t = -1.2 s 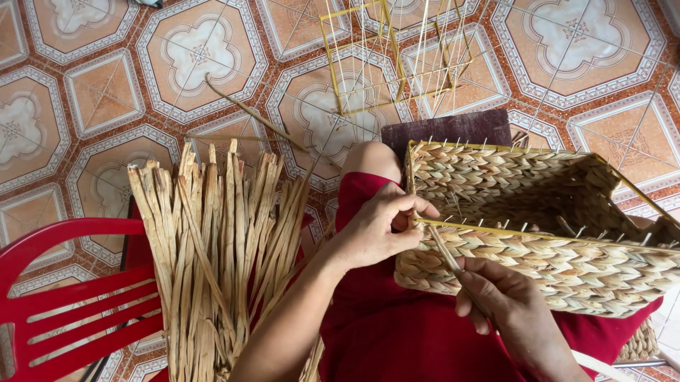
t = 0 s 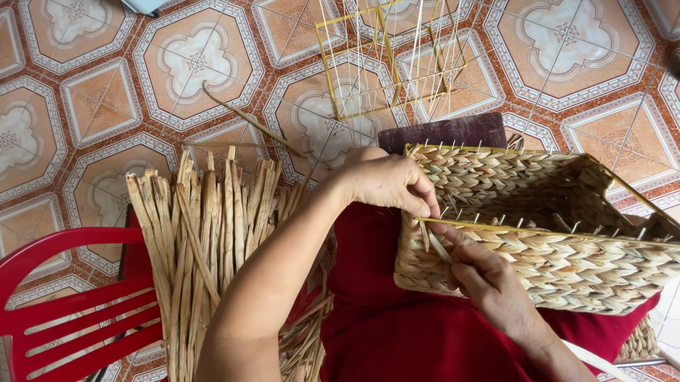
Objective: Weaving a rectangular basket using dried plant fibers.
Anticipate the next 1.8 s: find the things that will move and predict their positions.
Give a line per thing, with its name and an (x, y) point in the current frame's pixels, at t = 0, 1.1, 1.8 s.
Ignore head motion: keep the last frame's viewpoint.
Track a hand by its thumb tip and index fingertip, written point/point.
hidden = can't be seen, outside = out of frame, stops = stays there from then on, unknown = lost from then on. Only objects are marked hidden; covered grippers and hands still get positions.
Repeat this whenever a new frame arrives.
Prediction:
rectangular woven basket: (533, 231) (533, 221) (541, 214)
long pale fiber strand: (441, 249) (468, 265) (461, 281)
left hand: (429, 216)/(437, 213) (415, 208)/(413, 204) (417, 227)/(410, 222)
right hand: (459, 267)/(444, 261) (434, 215)/(428, 201) (436, 206)/(428, 207)

